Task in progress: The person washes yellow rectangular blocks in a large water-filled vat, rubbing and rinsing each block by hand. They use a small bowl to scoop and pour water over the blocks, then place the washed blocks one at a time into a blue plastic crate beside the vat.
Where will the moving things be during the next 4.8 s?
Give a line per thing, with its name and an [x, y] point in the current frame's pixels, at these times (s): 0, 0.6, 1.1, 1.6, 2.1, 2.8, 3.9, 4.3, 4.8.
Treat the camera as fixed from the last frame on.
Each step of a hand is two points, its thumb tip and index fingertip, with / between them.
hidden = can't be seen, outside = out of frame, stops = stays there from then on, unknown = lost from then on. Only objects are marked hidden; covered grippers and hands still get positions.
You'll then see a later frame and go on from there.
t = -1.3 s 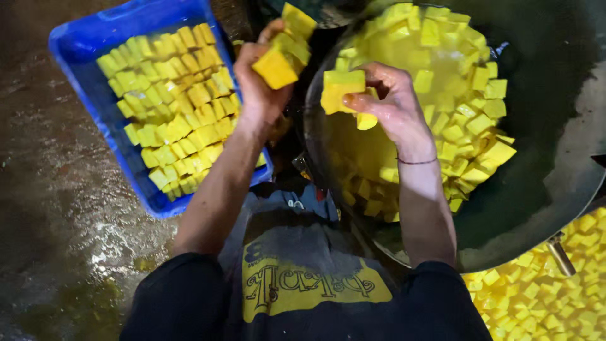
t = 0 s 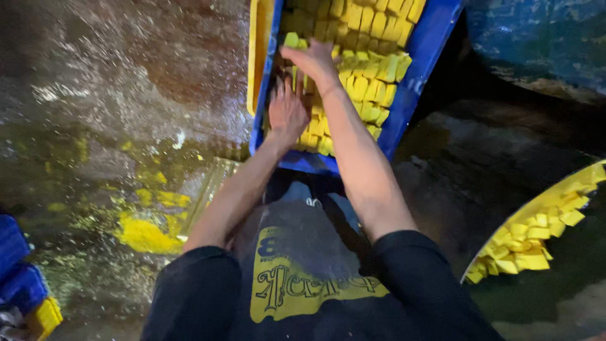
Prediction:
stack of yellow blocks: hidden hidden hidden hidden hidden [516, 195] outside [592, 164] [506, 123]
left hand: [313, 97]/[298, 65] [417, 77]/[410, 36] [396, 208]/[405, 211] [457, 192]/[473, 191] [477, 196]/[489, 191] [536, 179]/[540, 186] outside outside [505, 107]/[533, 98]
right hand: [285, 41]/[308, 27] [500, 232]/[521, 203] [407, 216]/[413, 204] [511, 208]/[502, 204] [530, 188]/[537, 187] [520, 199]/[528, 195] [541, 165]/[546, 159] [490, 156]/[499, 156] [540, 204]/[540, 185]

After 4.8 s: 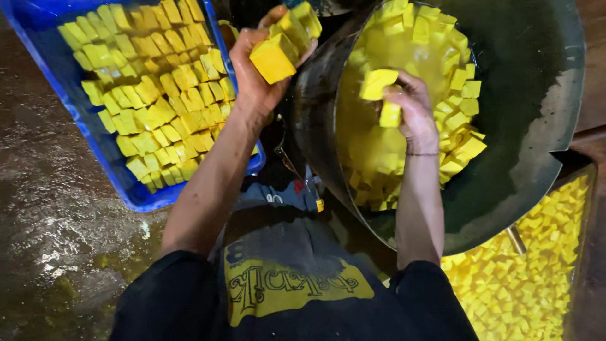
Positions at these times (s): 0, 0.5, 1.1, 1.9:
stack of yellow blocks: [283, 46] [249, 78] [166, 41] hidden
small handful of yellow blocks: [383, 94] [257, 83] hidden hidden
left hand: [264, 34]/[284, 12] [239, 63]/[259, 44] [124, 31]/[148, 25] [241, 20]/outside
right hand: [386, 93]/[378, 76] [245, 84]/[251, 44] [153, 35]/[174, 18] [333, 133]/[341, 107]

